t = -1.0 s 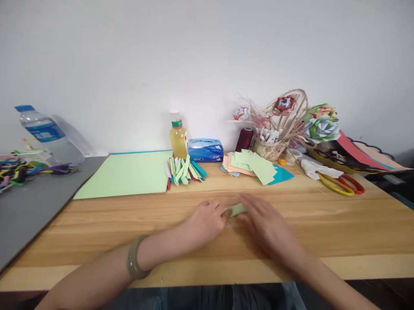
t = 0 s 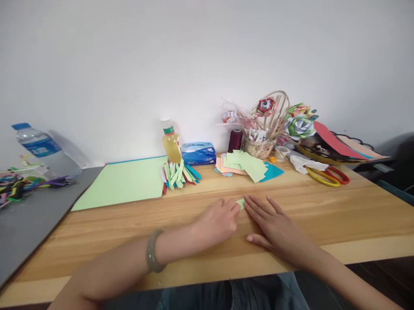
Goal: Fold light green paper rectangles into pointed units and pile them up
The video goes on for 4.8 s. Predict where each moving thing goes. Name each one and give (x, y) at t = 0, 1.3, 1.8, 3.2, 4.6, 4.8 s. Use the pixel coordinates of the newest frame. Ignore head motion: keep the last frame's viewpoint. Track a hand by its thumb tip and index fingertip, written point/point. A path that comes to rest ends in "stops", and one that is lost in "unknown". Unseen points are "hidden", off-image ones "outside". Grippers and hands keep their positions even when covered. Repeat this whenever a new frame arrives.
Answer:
light green paper rectangle: (238, 205) (234, 205) (240, 208) (230, 201) (225, 199) (225, 199)
left hand: (233, 218)/(233, 217) (204, 216)/(212, 222) (233, 211)/(234, 206) (220, 213)/(217, 214) (218, 218)/(216, 220) (217, 220)/(218, 218)
right hand: (246, 236)/(242, 205) (251, 222)/(248, 208) (260, 213)/(255, 198) (231, 216)/(233, 222) (228, 207)/(231, 214) (229, 207)/(231, 214)

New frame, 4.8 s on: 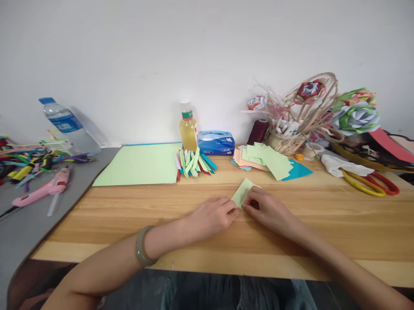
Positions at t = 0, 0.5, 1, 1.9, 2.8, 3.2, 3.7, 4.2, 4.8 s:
light green paper rectangle: (243, 195) (243, 194) (243, 194) (254, 211) (251, 218) stops
left hand: (234, 215)/(233, 213) (234, 215)/(233, 214) (234, 215)/(233, 214) (229, 206)/(233, 204) (234, 202)/(232, 203) (236, 206)/(231, 201) (236, 206)/(229, 202) (235, 203)/(234, 201) (234, 204)/(236, 200)
right hand: (247, 204)/(250, 211) (247, 203)/(249, 210) (247, 203)/(250, 210) (242, 250)/(235, 223) (246, 196)/(245, 199) (248, 201)/(242, 203) (248, 206)/(243, 210) (250, 207)/(241, 206) (268, 219)/(258, 219)

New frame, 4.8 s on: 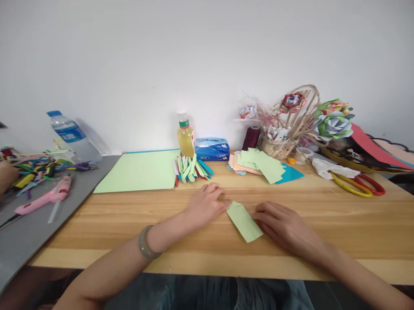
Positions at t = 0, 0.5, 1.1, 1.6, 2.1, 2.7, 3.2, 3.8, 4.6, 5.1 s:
light green paper rectangle: (245, 221) (234, 196) (232, 195) (231, 193) (230, 194) (240, 200) (242, 216) (243, 218) (243, 220) (243, 222)
left hand: (229, 206)/(230, 203) (227, 210)/(226, 212) (223, 211)/(222, 212) (222, 207)/(227, 207) (218, 212)/(229, 211) (219, 208)/(227, 205) (220, 212)/(228, 209) (227, 210)/(229, 208) (233, 209)/(234, 205) (227, 209)/(235, 206)
right hand: (260, 220)/(252, 220) (240, 210)/(237, 213) (235, 203)/(238, 210) (234, 202)/(237, 206) (235, 201)/(239, 204) (237, 233)/(227, 214) (241, 198)/(240, 197) (242, 202)/(241, 202) (245, 205)/(240, 207) (243, 209)/(238, 209)

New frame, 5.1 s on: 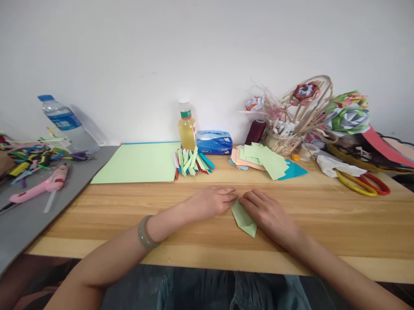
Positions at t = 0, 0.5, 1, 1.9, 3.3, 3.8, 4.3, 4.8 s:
light green paper rectangle: (244, 218) (245, 217) (239, 195) (242, 201) (241, 199) (242, 198) (239, 200) (240, 204)
left hand: (228, 205)/(237, 202) (226, 205)/(236, 204) (230, 208)/(224, 209) (234, 209)/(232, 210) (229, 203)/(228, 207) (232, 203)/(245, 208) (225, 211)/(234, 207) (232, 205)/(231, 196)
right hand: (245, 205)/(240, 205) (250, 209)/(239, 203) (260, 218)/(254, 215) (257, 202)/(253, 207) (255, 200)/(256, 204) (259, 206)/(248, 202) (270, 213)/(254, 203) (252, 242)/(235, 228)

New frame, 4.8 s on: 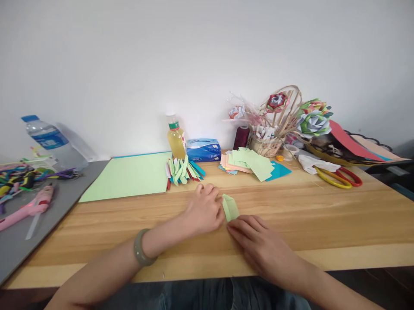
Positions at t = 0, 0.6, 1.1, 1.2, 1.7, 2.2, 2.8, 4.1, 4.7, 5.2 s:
light green paper rectangle: (230, 208) (231, 201) (230, 200) (230, 199) (229, 197) stops
left hand: (223, 210)/(222, 201) (226, 204)/(228, 205) (223, 207)/(221, 202) (222, 206)/(220, 203) (220, 202)/(219, 201) (219, 197)/(217, 202) (219, 198)/(220, 193) (215, 207)/(223, 201) (221, 201)/(219, 203) (221, 193)/(219, 199)
right hand: (243, 245)/(226, 233) (245, 208)/(233, 202) (243, 203)/(233, 199) (243, 202)/(233, 199) (241, 199)/(240, 203) (240, 196)/(241, 202) (240, 196)/(240, 194) (237, 230)/(231, 201) (239, 201)/(238, 204) (235, 191)/(235, 194)

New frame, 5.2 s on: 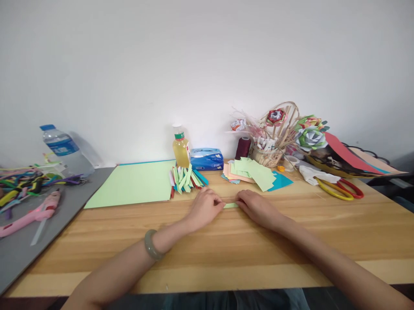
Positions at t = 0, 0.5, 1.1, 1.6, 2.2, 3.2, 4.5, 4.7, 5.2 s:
light green paper rectangle: (261, 176) (261, 176) (261, 176) (261, 176) (261, 176) (261, 176) (229, 194) (225, 202) (231, 202)
left hand: (223, 202)/(221, 208) (222, 203)/(216, 206) (219, 204)/(233, 205) (220, 205)/(232, 206) (215, 213)/(222, 207) (227, 205)/(225, 207) (221, 205)/(224, 192) (223, 211)/(223, 207) (220, 208)/(222, 210)
right hand: (238, 201)/(237, 204) (237, 200)/(240, 203) (238, 199)/(242, 202) (247, 193)/(241, 195) (231, 232)/(228, 202) (235, 203)/(234, 209) (241, 197)/(233, 198) (233, 209)/(227, 210) (247, 204)/(244, 209)

